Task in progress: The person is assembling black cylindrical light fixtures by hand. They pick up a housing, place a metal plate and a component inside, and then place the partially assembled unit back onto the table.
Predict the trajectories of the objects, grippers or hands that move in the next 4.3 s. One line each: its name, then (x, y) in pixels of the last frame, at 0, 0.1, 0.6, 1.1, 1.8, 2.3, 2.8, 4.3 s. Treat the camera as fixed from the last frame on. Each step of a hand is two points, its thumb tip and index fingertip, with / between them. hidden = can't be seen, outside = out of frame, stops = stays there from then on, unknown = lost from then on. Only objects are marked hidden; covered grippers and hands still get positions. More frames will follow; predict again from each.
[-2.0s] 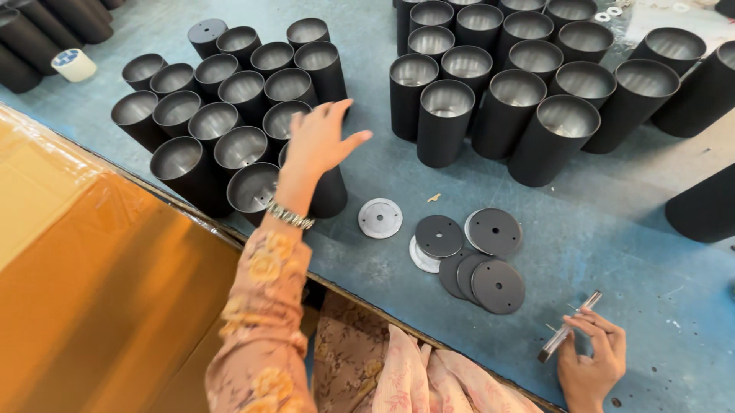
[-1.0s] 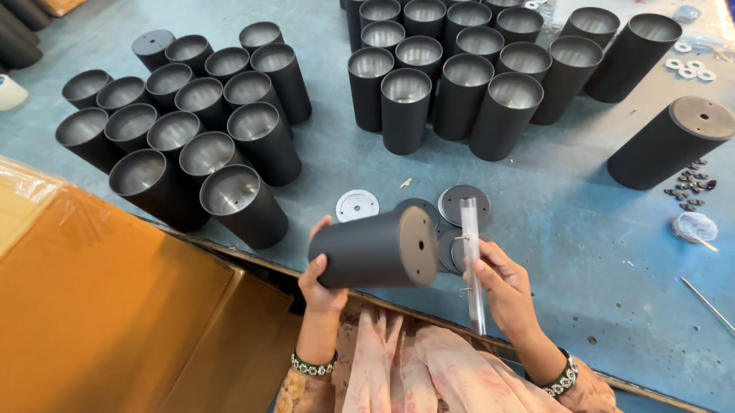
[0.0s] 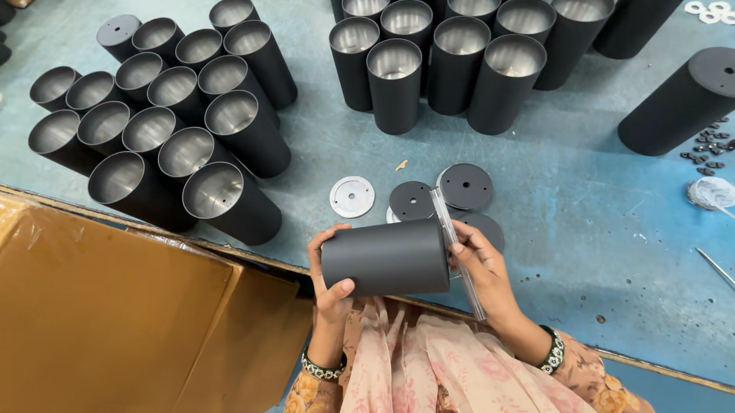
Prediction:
black cylindrical housing: (385, 259) (387, 259) (400, 265) (388, 272) (386, 266) (389, 268) (381, 267) (421, 131)
metal bar wrench with two pins: (457, 254) (460, 255) (461, 259) (441, 277) (455, 266) (455, 262) (445, 256) (542, 241)
round metal end plate with holes: hidden hidden hidden (431, 271) (441, 252) (451, 260) (436, 256) (453, 227)
left hand: (349, 283)/(332, 232) (353, 285)/(333, 233) (377, 301)/(344, 242) (340, 264)/(359, 233) (344, 282)/(340, 240) (350, 289)/(335, 244) (339, 282)/(334, 244) (436, 146)/(430, 98)
right hand: (457, 246)/(446, 225) (458, 243)/(443, 225) (462, 247)/(451, 231) (456, 290)/(433, 291) (461, 261)/(451, 252) (458, 257)/(447, 237) (455, 262)/(452, 264) (539, 246)/(547, 240)

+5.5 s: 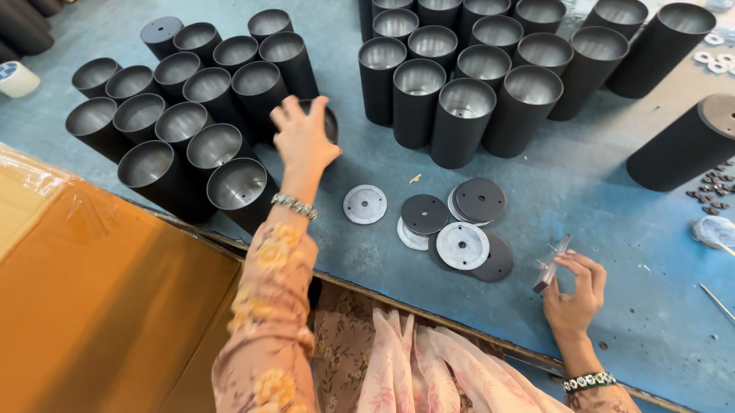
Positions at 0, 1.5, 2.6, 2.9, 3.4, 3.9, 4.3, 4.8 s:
black cylindrical housing: (318, 135) (392, 269) (389, 275) (389, 269) (392, 270) (395, 269) (392, 262) (371, 252)
metal bar wrench with two pins: (552, 263) (462, 268) (442, 279) (456, 275) (457, 274) (458, 248) (479, 247) (497, 220)
round metal end plate with holes: hidden (444, 272) (432, 275) (446, 269) (449, 271) (452, 268) (458, 242) (460, 233)
left hand: (339, 153)/(324, 104) (350, 280)/(351, 237) (343, 275)/(357, 245) (345, 285)/(341, 239) (350, 283)/(346, 240) (354, 281)/(345, 239) (355, 272)/(344, 236) (338, 263)/(320, 233)
right hand: (550, 268)/(561, 261) (460, 267)/(458, 242) (454, 295)/(441, 288) (463, 276)/(458, 261) (465, 281)/(459, 276) (457, 279)/(458, 252) (485, 254)/(482, 245) (513, 234)/(511, 214)

